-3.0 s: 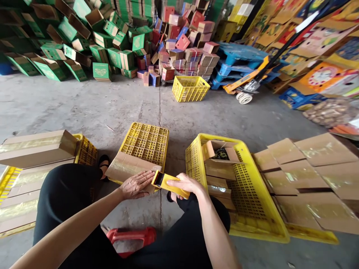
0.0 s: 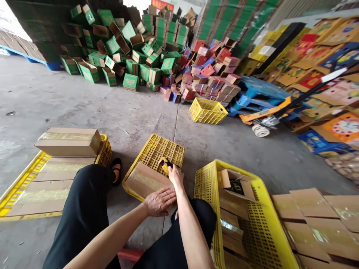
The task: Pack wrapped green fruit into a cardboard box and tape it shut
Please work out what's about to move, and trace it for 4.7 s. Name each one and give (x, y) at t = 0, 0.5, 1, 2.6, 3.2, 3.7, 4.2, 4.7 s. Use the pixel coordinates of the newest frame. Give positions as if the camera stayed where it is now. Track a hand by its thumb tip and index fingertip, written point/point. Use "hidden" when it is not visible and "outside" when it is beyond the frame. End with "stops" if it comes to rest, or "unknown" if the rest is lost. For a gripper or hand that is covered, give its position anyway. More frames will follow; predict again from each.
taped brown cardboard box: (148, 185) (154, 185) (153, 187) (152, 176) (150, 184) stops
left hand: (169, 216)/(178, 196) (158, 191)/(158, 177) (140, 182)/(137, 169) (154, 187)/(157, 176) (140, 193)/(143, 179) (141, 192)/(140, 175) (133, 182)/(136, 171) (133, 183)/(132, 170)

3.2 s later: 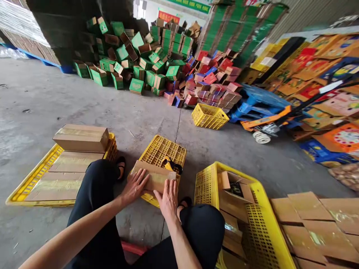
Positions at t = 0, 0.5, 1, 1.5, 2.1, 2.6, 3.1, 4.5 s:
left hand: (146, 188)/(149, 175) (148, 187)/(146, 171) (140, 177)/(143, 168) (140, 178)/(139, 166) (145, 183)/(139, 164) (149, 182)/(143, 164) (152, 185)/(147, 166) (138, 184)/(141, 171)
right hand: (154, 189)/(165, 179) (152, 180)/(155, 173) (140, 181)/(140, 169) (159, 182)/(166, 173) (156, 189)/(172, 174) (160, 192)/(178, 183) (159, 193)/(169, 182) (146, 188)/(147, 179)

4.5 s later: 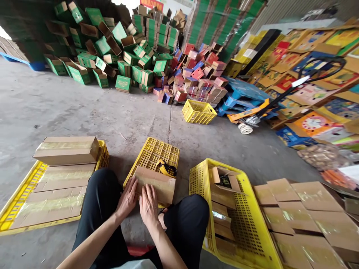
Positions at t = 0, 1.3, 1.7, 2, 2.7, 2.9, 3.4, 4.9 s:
left hand: (134, 192)/(136, 180) (132, 191)/(136, 179) (141, 189)/(140, 176) (153, 196)/(154, 182) (158, 202)/(165, 192) (156, 203)/(165, 193) (147, 197)/(150, 186) (144, 181)/(137, 170)
right hand: (142, 196)/(142, 186) (146, 186)/(150, 178) (166, 195)/(169, 186) (169, 194)/(172, 184) (164, 206)/(170, 195) (160, 208)/(163, 195) (161, 200)/(162, 191) (166, 196)/(175, 187)

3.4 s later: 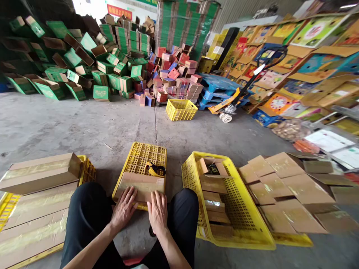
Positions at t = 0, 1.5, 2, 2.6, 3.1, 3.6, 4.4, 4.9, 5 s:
taped brown cardboard box: (140, 188) (142, 189) (137, 187) (144, 186) (152, 188) stops
left hand: (136, 202)/(137, 189) (131, 186)/(123, 177) (132, 184)/(129, 172) (152, 197)/(156, 182) (155, 207)/(157, 191) (148, 208)/(152, 194) (150, 200)/(153, 187) (151, 200)/(150, 182) (150, 201)/(150, 183)
right hand: (150, 201)/(151, 192) (155, 196)/(163, 185) unknown

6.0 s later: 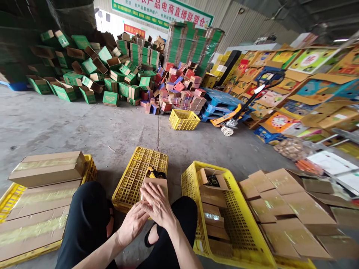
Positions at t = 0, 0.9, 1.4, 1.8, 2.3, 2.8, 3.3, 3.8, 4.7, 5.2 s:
taped brown cardboard box: (154, 194) (153, 194) (155, 196) (156, 196) (154, 197) (155, 195) (154, 197) (156, 196) (154, 200) (138, 198)
left hand: (149, 217)/(157, 209) (160, 212)/(169, 197) (153, 215)/(154, 192) (143, 211)/(147, 195) (141, 210)/(146, 192) (150, 216)/(157, 199) (139, 215)/(150, 200) (145, 217)/(156, 208) (143, 215)/(141, 196) (158, 221)/(162, 202)
right hand: (140, 206)/(141, 187) (159, 208)/(170, 194) (157, 208)/(169, 193) (135, 215)/(148, 194) (150, 213)/(163, 196) (149, 209)/(157, 192) (152, 207)/(163, 191) (139, 202)/(140, 189) (153, 210)/(161, 194) unknown

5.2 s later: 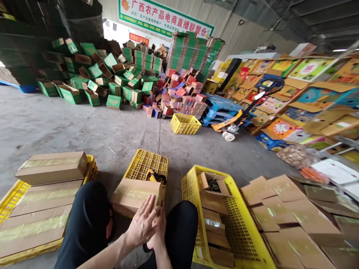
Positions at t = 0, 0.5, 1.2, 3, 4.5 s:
left hand: (157, 223)/(161, 204) (158, 238)/(158, 209) (131, 214)/(127, 197) (141, 205)/(141, 191) (141, 204)/(141, 192)

